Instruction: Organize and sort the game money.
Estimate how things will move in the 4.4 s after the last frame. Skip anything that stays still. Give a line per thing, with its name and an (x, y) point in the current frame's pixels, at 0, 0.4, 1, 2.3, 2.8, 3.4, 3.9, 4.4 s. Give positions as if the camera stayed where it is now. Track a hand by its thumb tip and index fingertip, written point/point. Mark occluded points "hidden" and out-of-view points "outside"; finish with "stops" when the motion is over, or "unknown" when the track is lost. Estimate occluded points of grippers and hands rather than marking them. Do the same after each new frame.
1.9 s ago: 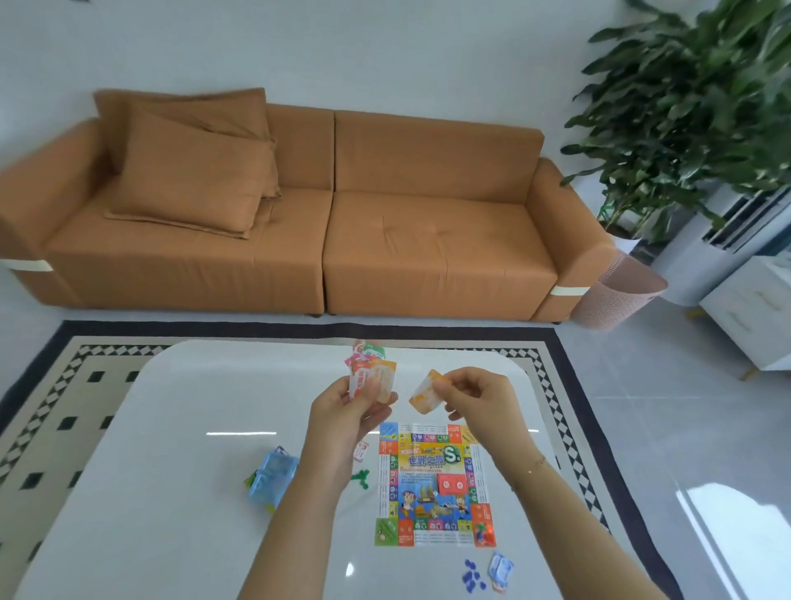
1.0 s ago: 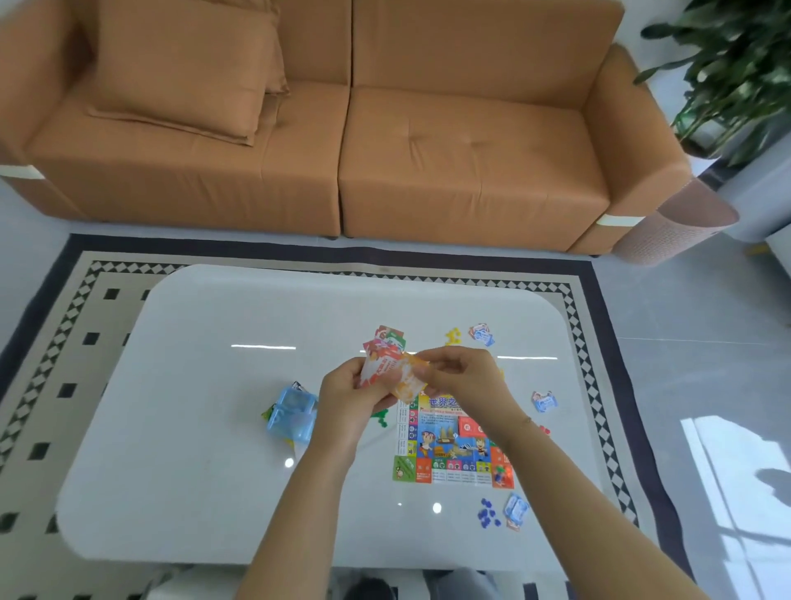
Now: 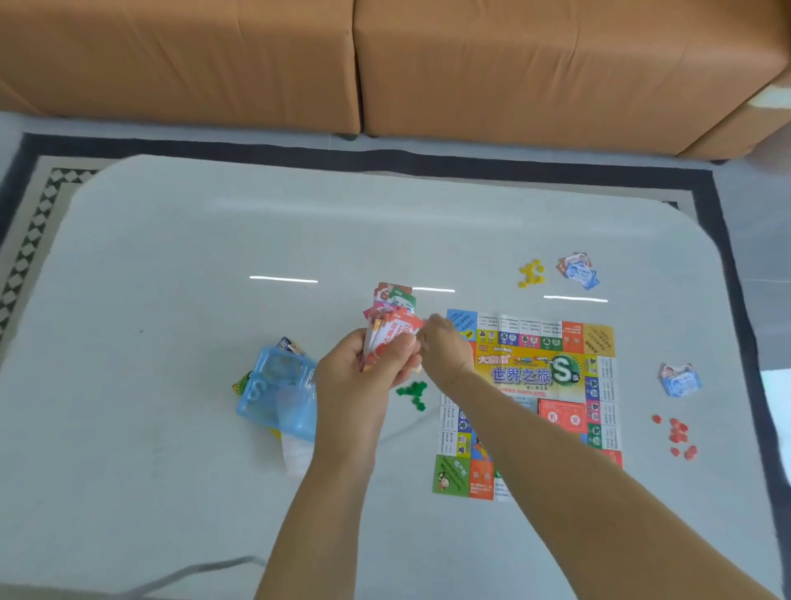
stack of red and green play money: (391, 324) (483, 304) hidden hidden hidden hidden hidden hidden
orange play money notes: (452, 379) (440, 379) (425, 377) stops
left hand: (405, 334)/(406, 335) (498, 324)/(506, 335) unknown
right hand: (423, 340)/(421, 344) (489, 356)/(501, 364) unknown

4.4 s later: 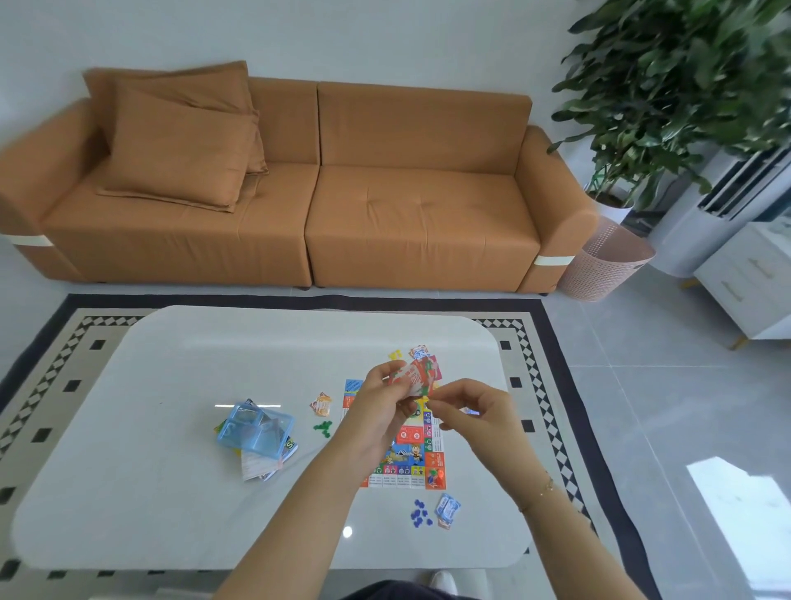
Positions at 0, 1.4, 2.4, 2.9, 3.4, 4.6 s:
stack of red and green play money: (419, 377) (421, 375) (420, 384) (415, 393) (426, 407) (509, 484)
left hand: (412, 379)/(412, 366) (413, 365)/(421, 360) (417, 379)/(421, 370) (405, 384)/(420, 374) (412, 392)/(430, 384) (489, 465)/(488, 458)
right hand: (433, 402)/(430, 399) (453, 366)/(434, 377) (451, 372)/(431, 366) (448, 382)/(440, 367) (430, 418)/(428, 390) (522, 492)/(517, 486)

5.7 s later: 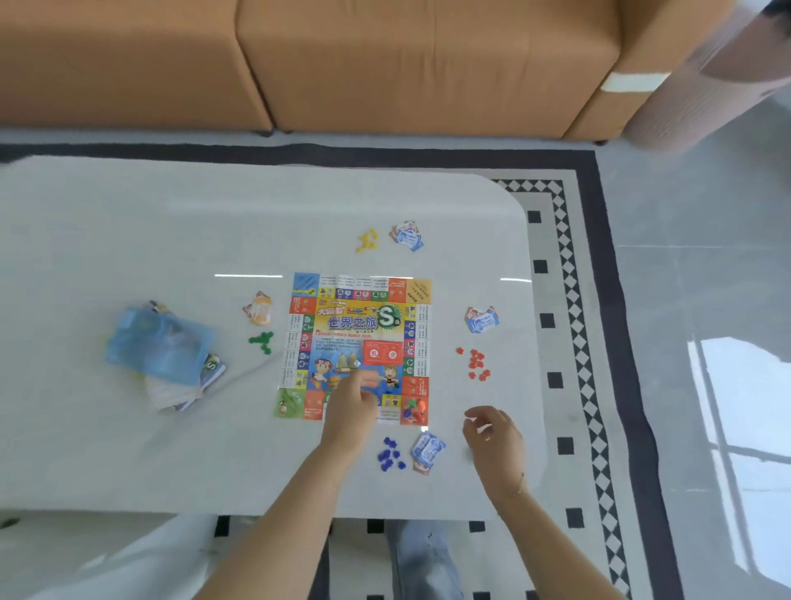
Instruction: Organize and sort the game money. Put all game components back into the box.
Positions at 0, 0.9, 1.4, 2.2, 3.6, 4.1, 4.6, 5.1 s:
blue plastic tray: (159, 345) (161, 345) (160, 341) (226, 308) (248, 274) hidden hidden hidden
pink and white instruction sheet: (171, 387) (189, 392) (188, 388) (219, 303) (246, 284) hidden hidden hidden
colorful cardboard game box: (173, 358) (173, 358) (173, 358) (173, 358) (193, 283) outside hidden hidden
left hand: (366, 393)/(378, 373) (168, 363)/(141, 366) (172, 362)/(117, 347) (196, 307)/(193, 311) (239, 279)/(169, 259) outside unknown
right hand: (470, 422)/(464, 417) (223, 359)/(232, 351) (193, 345)/(203, 345) (253, 332)/(260, 333) (254, 307)/(278, 295) unknown

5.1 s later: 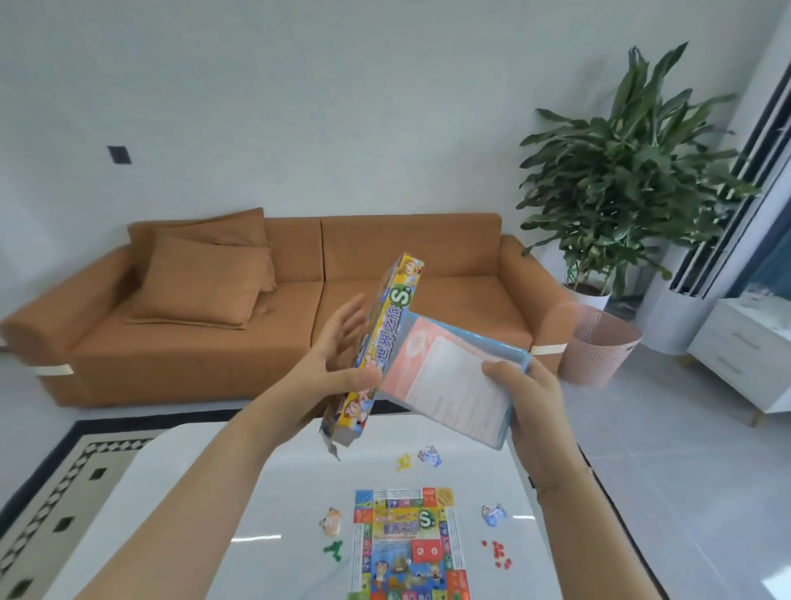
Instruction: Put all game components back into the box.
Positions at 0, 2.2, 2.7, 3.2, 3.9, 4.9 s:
blue plastic tray: (454, 377) hidden (381, 475) (379, 471) (408, 460) (421, 493)
pink and white instruction sheet: (447, 380) hidden (392, 466) (391, 460) (410, 449) (419, 485)
colorful cardboard game box: (374, 351) hidden (303, 391) (313, 382) (347, 378) (370, 388)

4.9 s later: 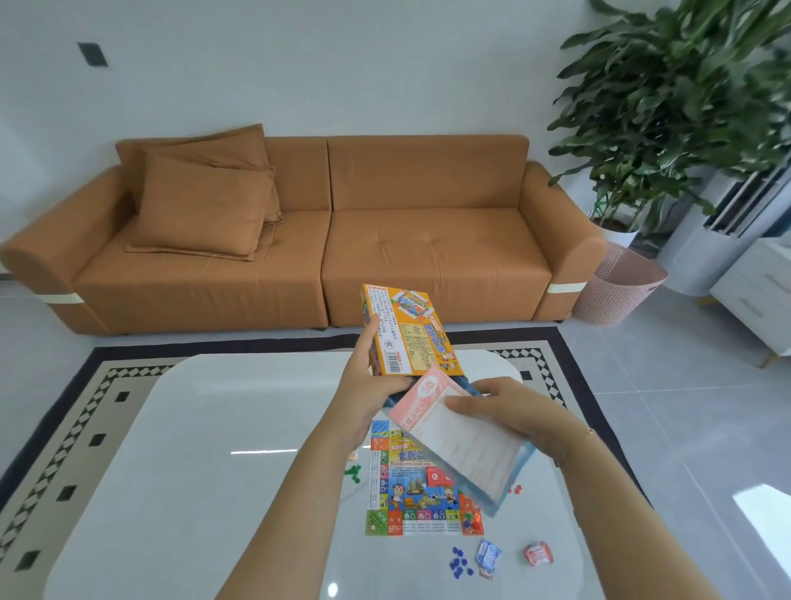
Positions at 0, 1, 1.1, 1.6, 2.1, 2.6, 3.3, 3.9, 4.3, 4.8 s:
blue plastic tray: (460, 442) (457, 427) (452, 420) (456, 385) (461, 372) (459, 368) (462, 367) hidden hidden hidden
pink and white instruction sheet: (457, 434) (459, 425) (457, 420) (474, 377) hidden hidden hidden hidden hidden hidden
colorful cardboard game box: (409, 333) (414, 331) (410, 333) (414, 334) (431, 353) (450, 371) (456, 373) (467, 374) (456, 361) (445, 364)
left hand: (421, 380)/(383, 316) (427, 389)/(399, 321) (422, 387)/(389, 322) (441, 380)/(399, 326) (440, 376)/(406, 339) (427, 382)/(415, 360) (427, 373)/(425, 366) (437, 372)/(436, 366) (450, 384)/(439, 353) (455, 381)/(432, 355)
right hand: (442, 401)/(451, 407) (455, 385)/(464, 396) (461, 372)/(473, 380) (524, 352)/(514, 348) (472, 365)/(479, 341) (483, 368)/(484, 346) (520, 364)/(499, 350) (518, 359)/(504, 368) (521, 366)/(516, 358) (511, 364)/(507, 360)

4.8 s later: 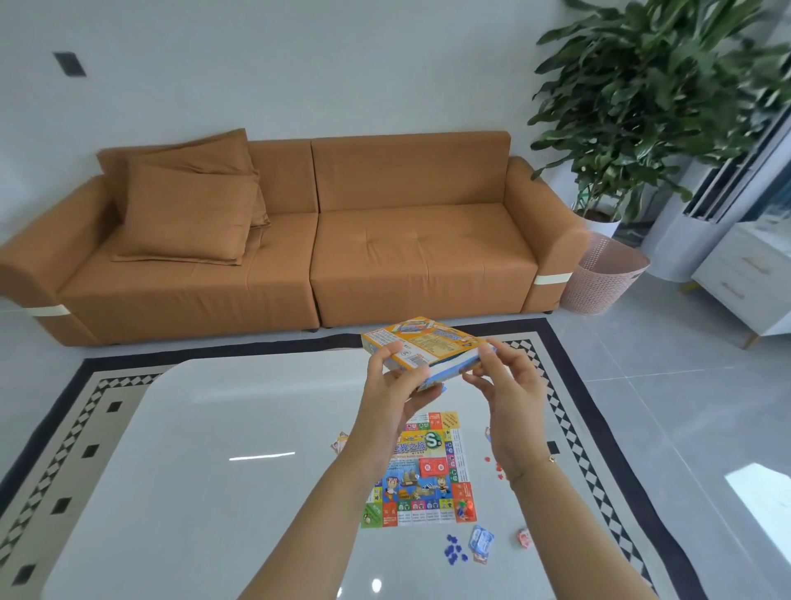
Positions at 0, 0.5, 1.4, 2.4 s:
colorful cardboard game box: (421, 349) (429, 363) (431, 368) (294, 445)
left hand: (430, 365)/(410, 342) (435, 375)/(415, 358) (427, 366)/(417, 358) (258, 392)/(264, 418)
right hand: (484, 346)/(481, 343) (476, 348)/(482, 358) (484, 359)/(490, 372) (315, 430)/(325, 420)

